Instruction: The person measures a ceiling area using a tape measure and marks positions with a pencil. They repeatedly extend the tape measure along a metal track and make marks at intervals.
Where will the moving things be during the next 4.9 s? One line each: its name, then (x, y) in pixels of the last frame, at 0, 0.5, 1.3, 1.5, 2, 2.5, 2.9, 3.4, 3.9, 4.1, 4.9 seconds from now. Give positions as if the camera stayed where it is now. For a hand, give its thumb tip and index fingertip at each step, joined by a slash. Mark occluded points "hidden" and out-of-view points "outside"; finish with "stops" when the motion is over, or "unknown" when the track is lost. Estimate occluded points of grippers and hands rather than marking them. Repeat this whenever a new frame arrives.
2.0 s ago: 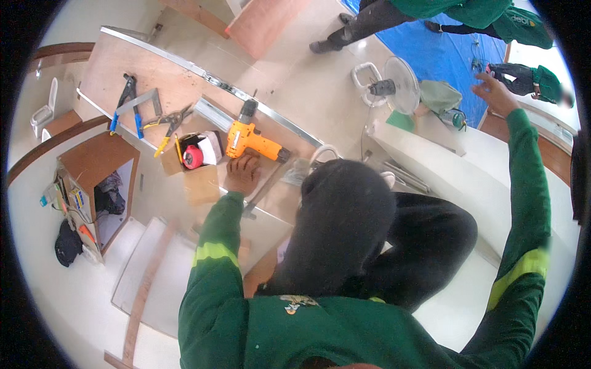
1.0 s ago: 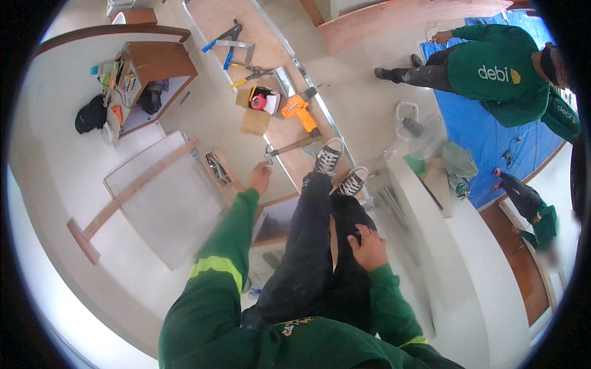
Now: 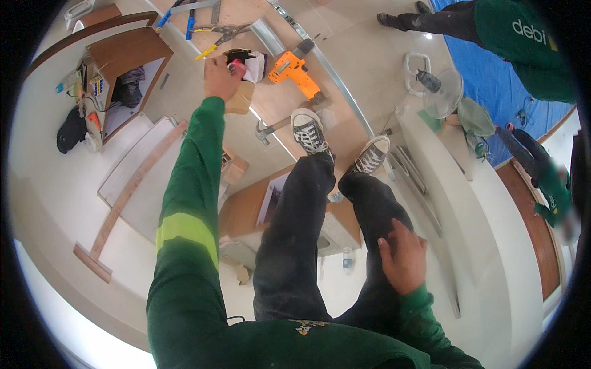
red tape measure with yellow blade: (236, 68) (223, 67) (418, 319) outside hidden hidden hidden hidden hidden hidden hidden
yellow pencil: hidden hidden hidden hidden (478, 155) (500, 320) hidden hidden hidden hidden hidden
left hand: (240, 67)/(224, 55) (234, 78)/(217, 67) outside/(444, 343) unknown
right hand: (384, 243)/(396, 222) (385, 244)/(397, 224) (409, 330)/(434, 306) outside/(457, 358) unknown

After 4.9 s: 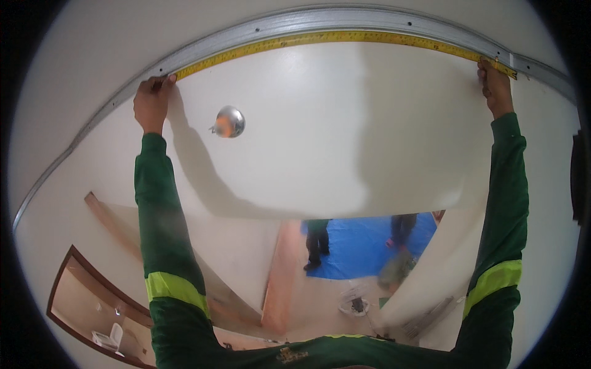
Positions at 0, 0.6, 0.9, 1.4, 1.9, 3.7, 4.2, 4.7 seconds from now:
red tape measure with yellow blade: (158, 86) (156, 84) (161, 80) (217, 59) (250, 45) hidden hidden (121, 92)
yellow pencil: (497, 63) (480, 75) (486, 78) (482, 62) (484, 61) hidden hidden (377, 13)
left hand: (173, 76)/(164, 81) (172, 76)/(162, 81) (171, 77)/(160, 81) (230, 55)/(219, 57) (260, 43)/(244, 46) unknown
right hand: (482, 58)/(479, 64) (467, 63)/(467, 76) (478, 60)/(478, 73) (464, 48)/(463, 58) (468, 50)/(466, 62) unknown

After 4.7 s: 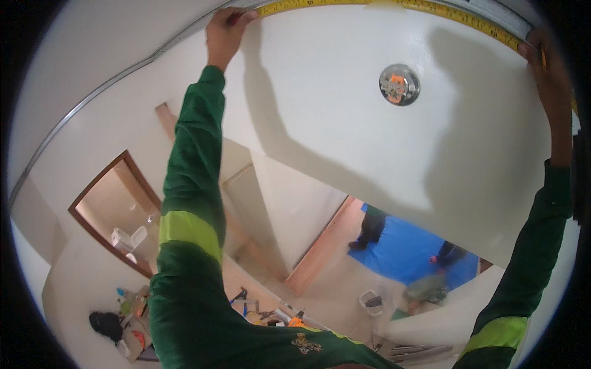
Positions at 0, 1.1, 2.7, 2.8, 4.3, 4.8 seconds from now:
red tape measure with yellow blade: (235, 18) (215, 33) (218, 33) (217, 33) (224, 32) (201, 44)
yellow pencil: (544, 59) (557, 82) (370, 29) (370, 30) hidden hidden
left hand: (255, 15)/(244, 15) (242, 24)/(234, 29) (242, 26)/(234, 30) (242, 27)/(234, 31) (239, 24)/(230, 27) (219, 34)/(213, 35)
right hand: (524, 51)/(531, 47) (543, 66)/(546, 55) (356, 24)/(347, 10) (356, 24)/(348, 11) (253, 32)/(251, 24) (253, 33)/(253, 25)

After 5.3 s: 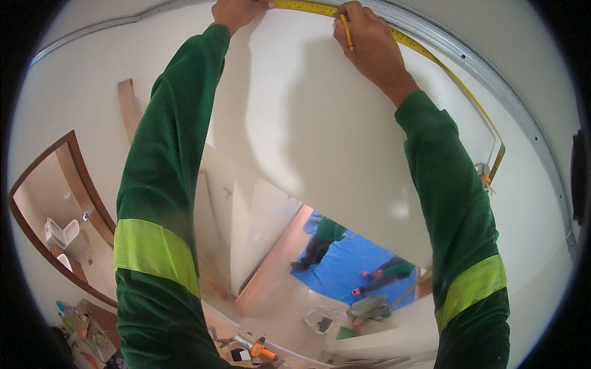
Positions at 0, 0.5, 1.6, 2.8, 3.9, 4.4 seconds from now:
red tape measure with yellow blade: (251, 4) (253, 2) outside (258, 12) (262, 66) (262, 64)
yellow pencil: (347, 32) (336, 26) (329, 22) (340, 27) (336, 11) (339, 14)
left hand: (271, 3)/outside (275, 4)/outside (278, 3)/outside (279, 4)/outside (276, 61)/(277, 54) (276, 61)/(278, 54)
right hand: (339, 21)/(344, 14) (327, 23)/(327, 14) (319, 23)/(327, 17) (324, 21)/(324, 17) (324, 13)/(332, 10) (327, 16)/(334, 14)

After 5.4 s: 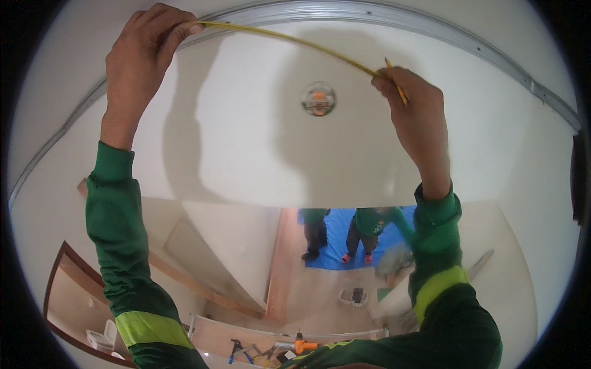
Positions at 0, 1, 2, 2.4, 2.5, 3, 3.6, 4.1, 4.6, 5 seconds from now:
red tape measure with yellow blade: (171, 30) (416, 40) (328, 12) (342, 15) (342, 14) (339, 19) (331, 19) stops
yellow pencil: (396, 81) (487, 54) (504, 60) (510, 77) (510, 74) (505, 76) (464, 60) (459, 57) stops
left hand: (192, 29)/(186, 22) (422, 45)/(405, 42) (326, 16)/(305, 13) (335, 17)/(315, 16) (332, 19)/(313, 18) (333, 19)/(317, 20) (338, 19)/(321, 21) (333, 18)/(318, 21) (333, 17)/(316, 18) (333, 18)/(312, 16)
right hand: (379, 83)/(377, 78) (480, 74)/(481, 68) (495, 67)/(496, 56) (507, 70)/(499, 58) (511, 73)/(501, 61) (496, 71)/(488, 63) (457, 59)/(455, 58) (452, 57)/(450, 55) stops

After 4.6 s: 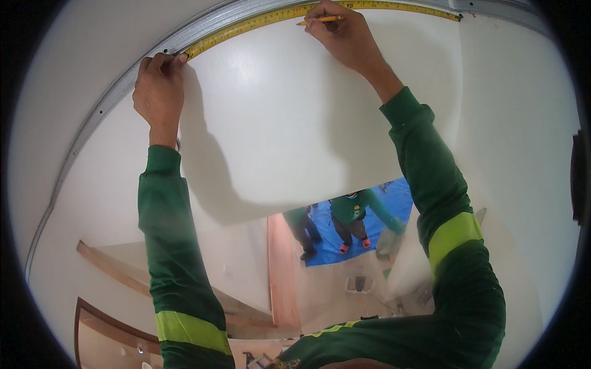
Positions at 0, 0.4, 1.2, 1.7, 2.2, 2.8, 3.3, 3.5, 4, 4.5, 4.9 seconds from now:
red tape measure with yellow blade: (167, 66) (167, 65) (168, 65) (178, 63) (189, 60) (85, 146) (90, 141) stops
yellow pencil: (320, 20) (319, 15) (317, 26) (275, 14) (279, 11) (289, 10) (295, 5) (288, 2) (171, 78) (154, 91) (153, 94)
left hand: (181, 55)/(172, 61) (184, 55)/(171, 60) (183, 55)/(171, 61) (190, 54)/(183, 56) (201, 50)/(190, 55) (99, 130)/(96, 132) (101, 126)/(99, 131) stops
right hand: (310, 24)/(312, 24) (310, 19)/(310, 22) (314, 21)/(317, 26) (260, 29)/(260, 15) (263, 20)/(268, 10) (269, 17)/(277, 8) (275, 14)/outside (267, 17)/outside (164, 82)/(161, 70) (147, 100)/(151, 93) (146, 101)/(151, 94)

